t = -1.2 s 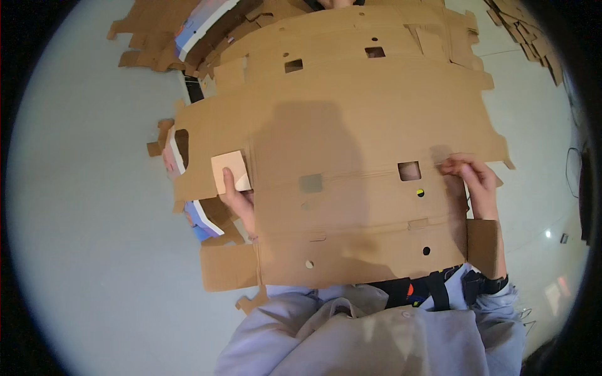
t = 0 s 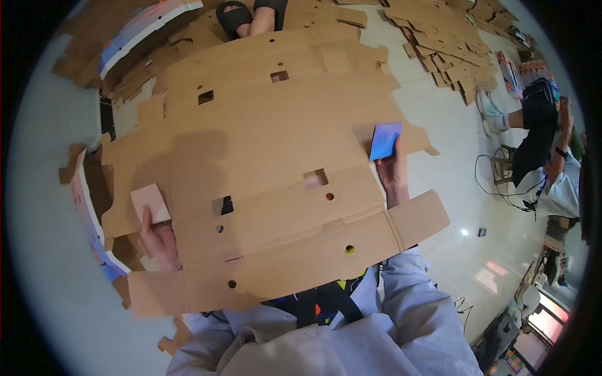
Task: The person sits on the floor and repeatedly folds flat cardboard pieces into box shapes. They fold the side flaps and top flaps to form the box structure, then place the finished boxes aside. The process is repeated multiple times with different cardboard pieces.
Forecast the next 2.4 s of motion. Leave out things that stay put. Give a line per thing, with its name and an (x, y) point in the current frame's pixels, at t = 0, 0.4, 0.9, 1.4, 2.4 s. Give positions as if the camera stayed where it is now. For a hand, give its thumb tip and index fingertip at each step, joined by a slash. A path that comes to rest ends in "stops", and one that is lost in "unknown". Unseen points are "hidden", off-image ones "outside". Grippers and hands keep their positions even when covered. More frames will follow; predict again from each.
large die-cut cardboard box blank: (263, 155) (254, 152) (269, 153) (269, 152) (277, 148)
left hand: (145, 210)/(149, 198) (134, 208)/(131, 200) (154, 192)/(149, 180) (161, 203)/(154, 179) (170, 185)/(171, 176)
right hand: (402, 138)/(390, 131) (401, 140)/(400, 141) (407, 142)/(408, 138) (410, 131)/(407, 130) (411, 134)/(409, 133)

